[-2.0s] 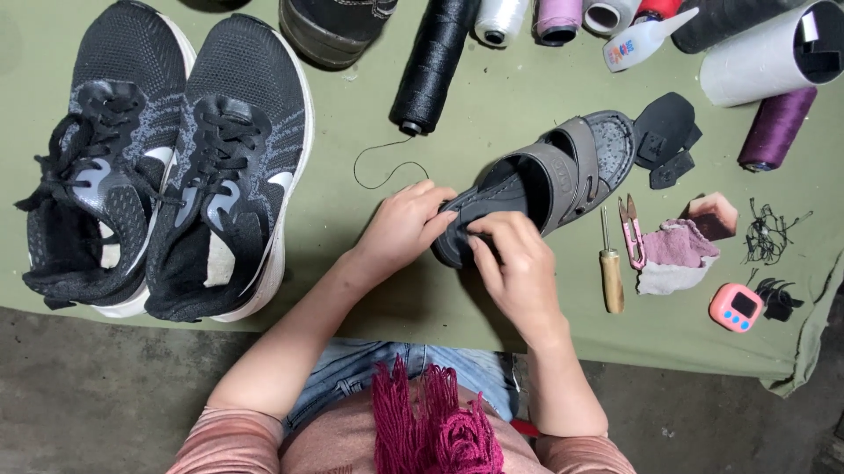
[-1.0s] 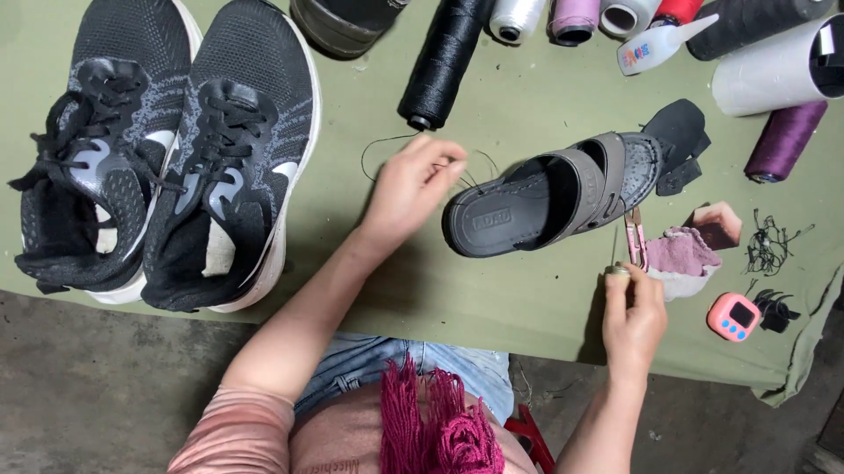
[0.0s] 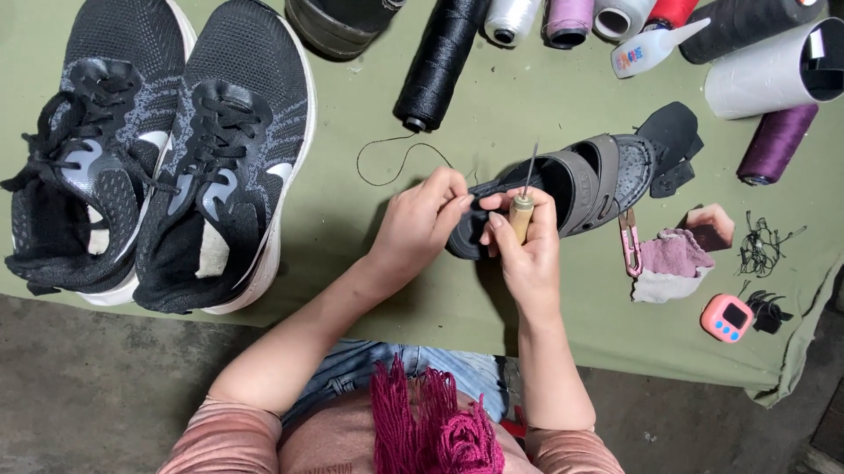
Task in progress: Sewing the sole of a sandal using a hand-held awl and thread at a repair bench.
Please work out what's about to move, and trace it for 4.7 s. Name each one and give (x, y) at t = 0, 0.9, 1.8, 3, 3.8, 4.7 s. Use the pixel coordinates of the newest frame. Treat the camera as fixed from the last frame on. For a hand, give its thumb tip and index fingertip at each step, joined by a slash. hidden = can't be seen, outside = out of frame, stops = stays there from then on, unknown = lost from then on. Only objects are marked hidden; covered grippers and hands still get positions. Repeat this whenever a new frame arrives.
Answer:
black sandal with grey straps: (551, 192) (551, 196) (554, 201) (541, 197) (564, 183) (572, 193)
wooden-handled awl: (522, 207) (522, 240) (569, 229) (521, 244) (557, 214) (574, 244)
black thread: (455, 172) (454, 197) (476, 210) (457, 198) (478, 179) (452, 155)
left hand: (466, 196)/(458, 197) (453, 200)/(445, 204) (473, 164)/(466, 187) (444, 120)/(448, 140) (503, 107)/(495, 125) (484, 195)/(468, 208)
right hand: (497, 216)/(513, 195) (511, 256)/(521, 252) (553, 215)/(549, 238) (486, 237)/(486, 256) (528, 199)/(526, 220) (552, 226)/(543, 247)

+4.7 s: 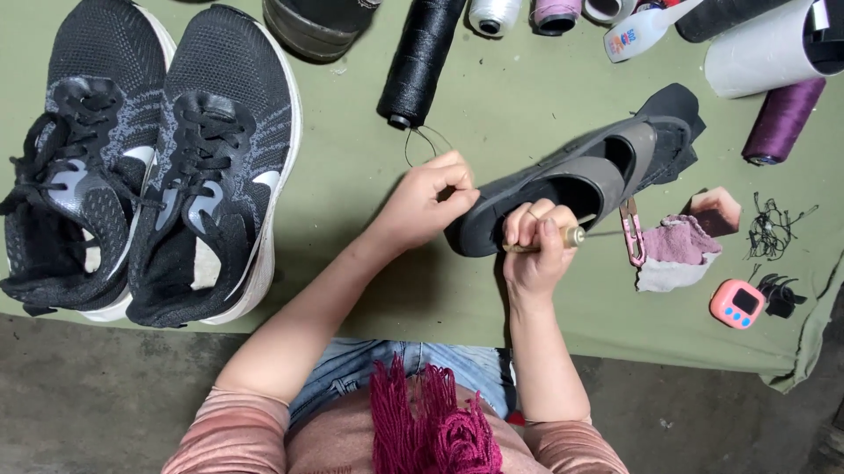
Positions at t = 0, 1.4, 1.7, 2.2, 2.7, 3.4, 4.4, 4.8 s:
black sandal with grey straps: (567, 184) (563, 130) (557, 120) (556, 153) (554, 173) (553, 172) (560, 181) (561, 182)
wooden-handled awl: (568, 237) (546, 180) (544, 185) (602, 222) (600, 235) (502, 225) (508, 236) (503, 237)
black thread: (442, 151) (448, 150) (418, 151) (436, 136) (441, 144) stops
left hand: (475, 191)/(460, 205) (442, 152)/(425, 120) (464, 203)/(408, 155) (464, 192)/(447, 154) (457, 201)/(451, 168) (456, 202)/(450, 172) (465, 211)/(467, 182) (464, 215)/(468, 183)
right hand: (547, 219)/(539, 241) (493, 162)/(510, 180) (528, 162)/(520, 172) (567, 217)/(602, 176) (596, 231)/(609, 205) (496, 235)/(501, 209) (503, 247)/(508, 221) (497, 245)/(503, 221)

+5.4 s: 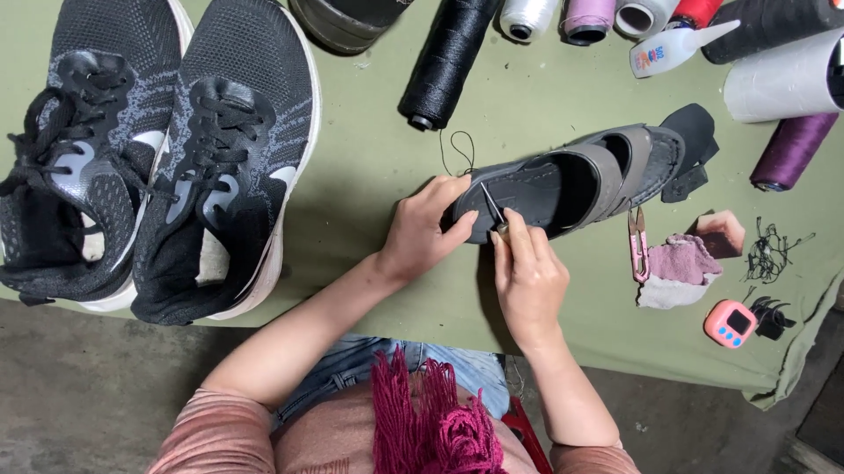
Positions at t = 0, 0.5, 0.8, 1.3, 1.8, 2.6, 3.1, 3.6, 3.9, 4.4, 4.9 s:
black sandal with grey straps: (567, 184) (558, 176) (560, 178) (564, 180) (564, 181) (583, 197) (589, 211) (588, 211) (587, 213) (586, 219) (585, 226)
wooden-handled awl: (501, 228) (495, 208) (496, 209) (506, 223) (499, 224) (501, 234) (499, 242) (500, 235) (502, 238) (504, 243) (507, 246)
left hand: (472, 211)/(474, 177) (468, 199)/(464, 169) (470, 202)/(463, 171) (457, 170)/(485, 137) (454, 170)/(458, 158) (478, 204)/(491, 177) (482, 207)/(503, 179) (481, 198)/(497, 166) (485, 195)/(490, 146) (486, 195)/(485, 153) (490, 198)/(480, 146)
right hand: (498, 232)/(507, 214) (493, 218)/(503, 197) (490, 217)/(501, 192) (510, 230)/(507, 208) (496, 232)/(504, 211) (493, 244)/(513, 225) (481, 247)/(499, 237) (484, 246)/(501, 229) (487, 248)/(502, 226) (490, 258)/(501, 222) (494, 261)/(500, 221)

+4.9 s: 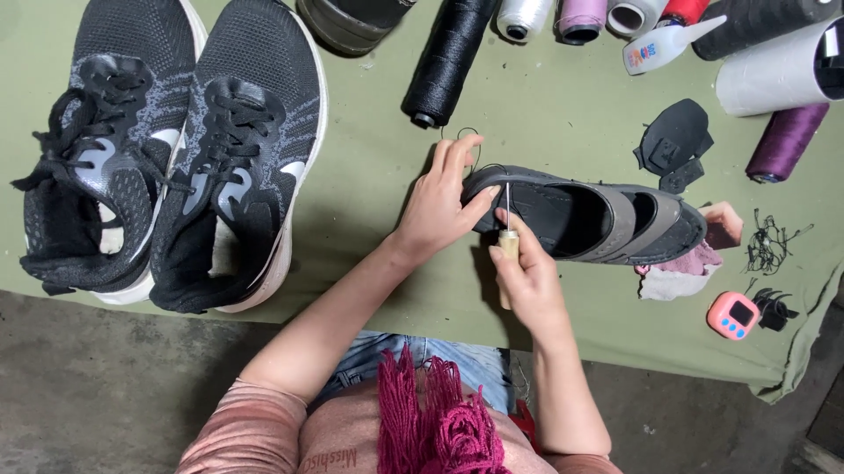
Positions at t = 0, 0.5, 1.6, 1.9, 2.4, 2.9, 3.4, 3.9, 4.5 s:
black sandal with grey straps: (584, 216) (580, 212) (572, 190) (571, 188) (580, 188) (579, 185) (578, 185) (585, 190) (585, 190)
wooden-handled awl: (509, 237) (503, 236) (528, 284) (523, 278) (632, 264) (637, 269) stops
black thread: (470, 137) (472, 145) (506, 210) (507, 213) (507, 213) (506, 200) (514, 196) (524, 196) (502, 168)
left hand: (492, 191)/(480, 140) (491, 194)/(484, 170) (485, 192)/(479, 151) (475, 180)/(485, 164) (485, 196)/(484, 207) (481, 228)/(484, 217) (487, 241)/(484, 218) (508, 199)/(519, 165) (496, 171)/(489, 99)
right hand: (497, 253)/(502, 214) (489, 251)/(509, 211) (536, 291)/(504, 263) (535, 285)/(495, 262) (612, 264)/(661, 242) (515, 201)/(520, 200) (537, 203)/(537, 206) (557, 222)/(558, 212) (548, 205)/(550, 198)

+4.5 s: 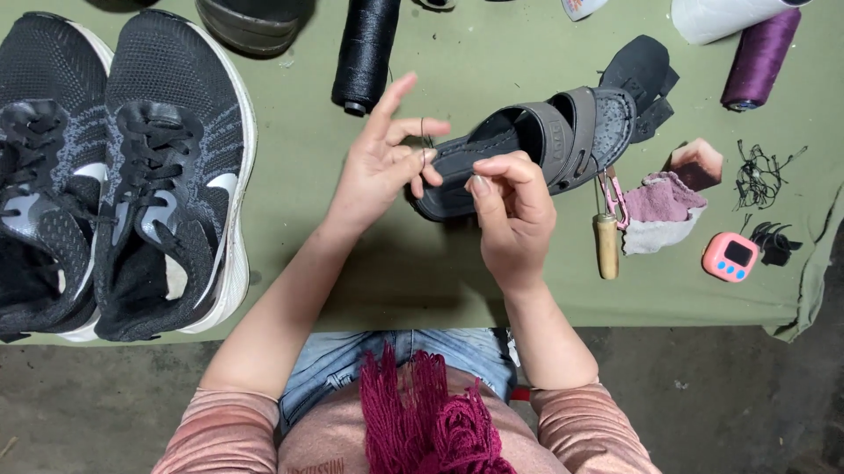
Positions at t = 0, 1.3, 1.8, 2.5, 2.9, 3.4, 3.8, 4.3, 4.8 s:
black sandal with grey straps: (525, 153) (525, 153) (523, 170) (533, 160) (535, 158) (531, 160) (536, 156) (531, 152) (522, 137)
black thread: (433, 147) (456, 192) (427, 175) (425, 160) (355, 160) (440, 193) (451, 175) (430, 152) (419, 143)
left hand: (431, 151)/(410, 78) (421, 173)/(436, 147) (341, 107)/(318, 86) (289, 108)/(301, 87) (429, 172)/(454, 143) (432, 174)/(419, 203) (424, 135)/(418, 169) (400, 126)/(400, 164) (376, 111)/(380, 152)
right hand: (481, 177)/(480, 170) (563, 176)/(533, 200) (627, 189)/(605, 228) (619, 180)/(609, 213) (500, 197)/(507, 164) (492, 205)/(489, 219) (538, 187)/(522, 206) (509, 187)/(494, 215) (457, 229)/(444, 237)

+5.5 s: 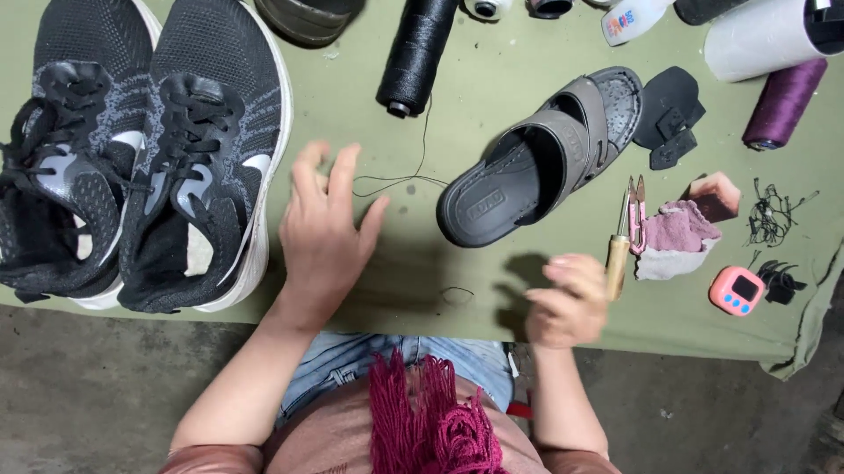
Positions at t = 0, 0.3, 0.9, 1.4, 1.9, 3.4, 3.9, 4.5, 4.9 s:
black sandal with grey straps: (542, 158) (542, 161) (555, 198) (546, 172) (541, 170) (542, 175) (543, 175) (551, 184) (550, 184)
wooden-handled awl: (618, 246) (620, 244) (641, 278) (490, 211) (486, 213) (483, 209) (478, 204) (471, 213) (480, 221)
black thread: (413, 178) (413, 178) (413, 178) (413, 178) (413, 178) (413, 178) (413, 178) (445, 132) (439, 142)
left hand: (384, 192)/(360, 155) (469, 229)/(441, 196) (460, 179)/(463, 156) (455, 173)/(438, 154) (456, 169)/(439, 150) (462, 182)/(461, 162) (461, 180)/(459, 158) (415, 146)/(435, 113) (413, 133)/(428, 125)
right hand: (552, 319)/(530, 296) (590, 241)/(635, 221) (669, 284)/(680, 248) (484, 221)/(487, 185) (482, 223)/(482, 189) (477, 214)/(483, 190) (472, 207)/(477, 184) (479, 220)/(471, 192) (486, 230)/(482, 201)

